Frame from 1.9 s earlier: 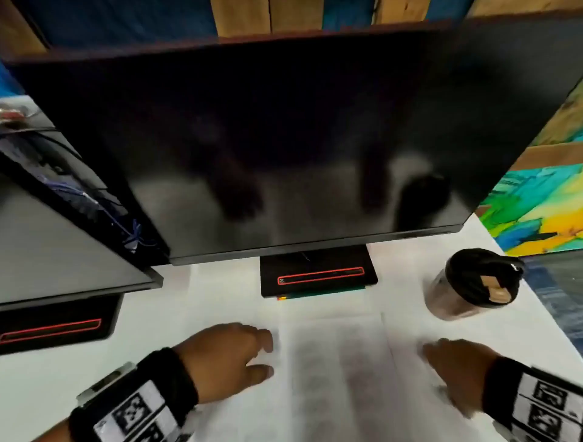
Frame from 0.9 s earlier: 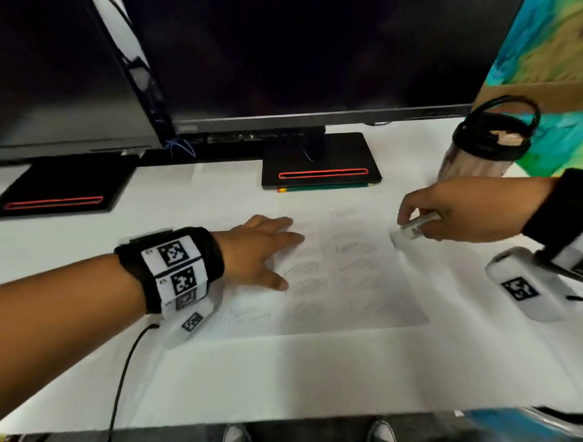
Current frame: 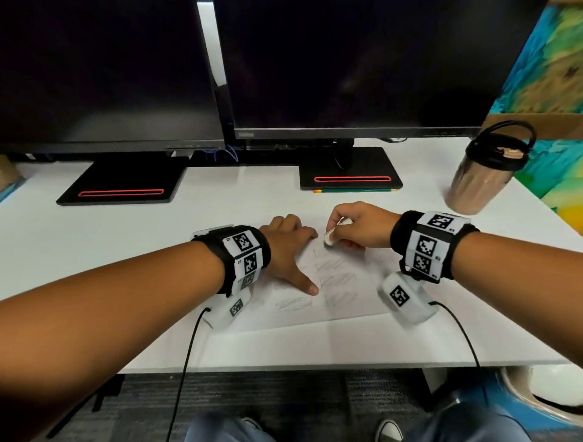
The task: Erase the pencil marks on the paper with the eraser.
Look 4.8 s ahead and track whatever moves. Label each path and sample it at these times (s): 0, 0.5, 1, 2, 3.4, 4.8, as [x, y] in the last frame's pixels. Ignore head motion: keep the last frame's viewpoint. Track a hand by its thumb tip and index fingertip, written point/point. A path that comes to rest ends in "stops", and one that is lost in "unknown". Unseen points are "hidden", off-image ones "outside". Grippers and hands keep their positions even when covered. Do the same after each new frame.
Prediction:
white eraser: [335, 233] [323, 237] [318, 237] [314, 247] [320, 241] [324, 241]
white paper sheet with pencil marks: [314, 276] [306, 273] [305, 272] [304, 270] [306, 269] [311, 271]
left hand: [318, 293]/[314, 234] [321, 292]/[313, 227] [323, 293]/[307, 223] [323, 294]/[309, 229] stops
right hand: [330, 238]/[330, 235] [317, 238]/[321, 236] [311, 235]/[315, 235] [308, 242]/[310, 246] [313, 242]/[315, 244] [316, 248]/[318, 245]

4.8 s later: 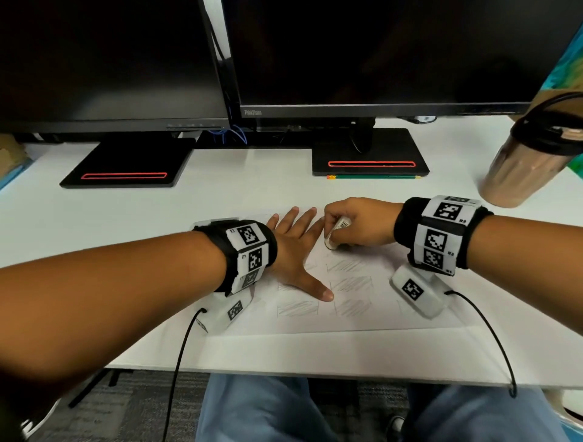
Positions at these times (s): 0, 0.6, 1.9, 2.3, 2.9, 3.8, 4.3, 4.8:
white eraser: [335, 233] [331, 234] [340, 236] [329, 255] [336, 244] [349, 233] [340, 253] [338, 256]
left hand: [330, 301]/[323, 219] [331, 298]/[325, 219] [331, 299]/[321, 218] [331, 299]/[322, 225] [331, 299]/[322, 220] [340, 302]/[327, 220] [342, 304]/[332, 225] [342, 304]/[332, 227]
right hand: [326, 241]/[329, 238] [322, 243]/[326, 240] [330, 242]/[334, 240] [323, 258]/[326, 255] [327, 253]/[330, 251] [341, 238]/[340, 234] [333, 254]/[334, 254] [332, 258]/[332, 258]

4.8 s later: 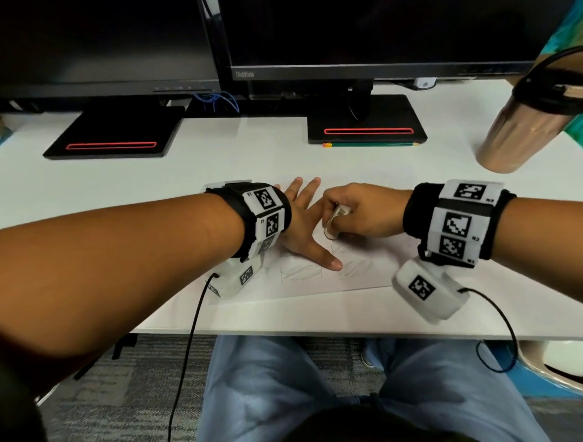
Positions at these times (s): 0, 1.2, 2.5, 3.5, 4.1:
white eraser: [335, 221] [333, 221] [349, 209] [337, 200] [331, 211]
right hand: [329, 224]/[329, 224] [327, 223]/[327, 222] [341, 219]/[340, 218] [324, 208]/[326, 207] [322, 219]/[322, 217]

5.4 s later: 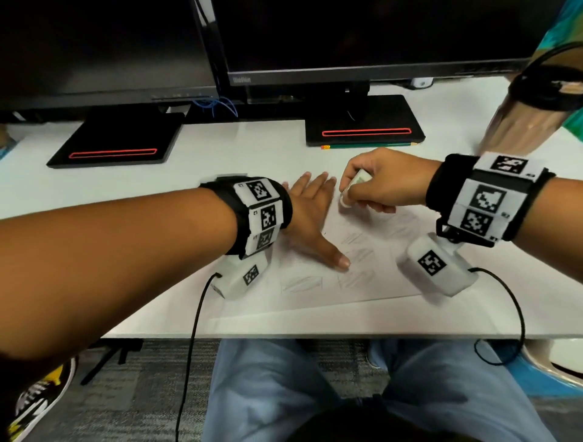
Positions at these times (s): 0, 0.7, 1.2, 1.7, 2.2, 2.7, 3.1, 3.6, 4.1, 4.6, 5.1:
white eraser: [353, 189] [348, 200] [349, 203] [346, 206] [344, 206] [345, 212] [346, 220] [348, 219] [353, 220] [355, 201] [354, 199]
left hand: [347, 267]/[332, 180] [342, 271]/[334, 189] [344, 270]/[334, 188] [344, 269]/[334, 190] [345, 270]/[334, 191] [344, 270]/[334, 192] [346, 269]/[334, 192] [347, 268]/[333, 190] [347, 268]/[333, 187] [352, 270]/[345, 186] [354, 269]/[339, 186]
right hand: [345, 199]/[343, 194] [337, 202]/[340, 203] [338, 208]/[343, 204] [334, 217]/[337, 209] [332, 216]/[335, 210] [333, 222]/[336, 215] [335, 232]/[339, 224] [336, 233]/[338, 226] [343, 232]/[345, 225] [347, 205]/[346, 201] [344, 206]/[344, 204]

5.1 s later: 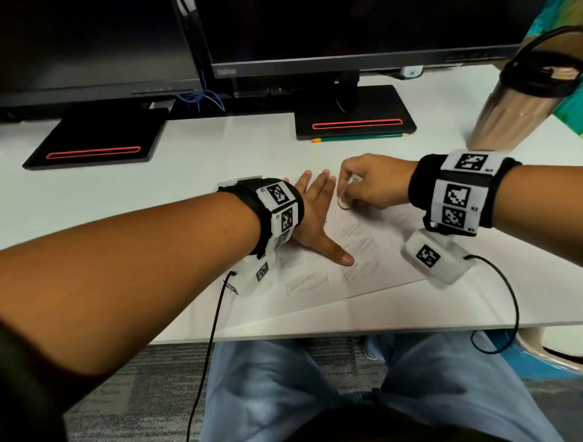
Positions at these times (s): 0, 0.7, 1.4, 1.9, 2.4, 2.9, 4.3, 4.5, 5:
white eraser: [347, 193] [351, 195] [349, 205] [348, 210] [349, 211] [349, 208] [353, 219] [350, 224] [370, 175]
right hand: [337, 200]/[337, 198] [340, 204]/[339, 202] [341, 214]/[339, 209] [340, 221]/[337, 215] [340, 223]/[337, 216] [342, 220]/[338, 213] [346, 229]/[342, 223] [345, 230]/[341, 225] [362, 185]/[357, 180]

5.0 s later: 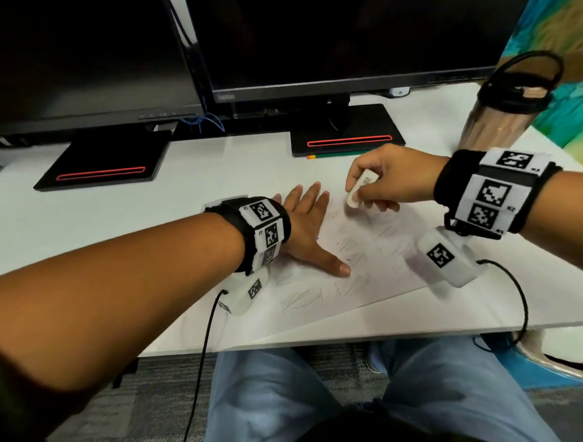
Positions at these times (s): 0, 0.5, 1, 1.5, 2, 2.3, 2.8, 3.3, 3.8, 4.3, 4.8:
white eraser: [361, 189] [346, 208] [345, 208] [349, 210] [347, 213] [345, 226] [345, 230] [347, 234] [347, 236] stops
left hand: [344, 275]/[325, 193] [350, 274]/[334, 197] [350, 274]/[335, 197] [350, 274]/[335, 196] [349, 274]/[334, 200] stops
right hand: [353, 198]/[349, 194] [338, 217]/[338, 214] [338, 217]/[339, 213] [341, 220]/[341, 216] [339, 223]/[338, 218] [338, 234]/[336, 228] [339, 235]/[336, 230] [341, 238]/[335, 232] [342, 240]/[336, 234] stops

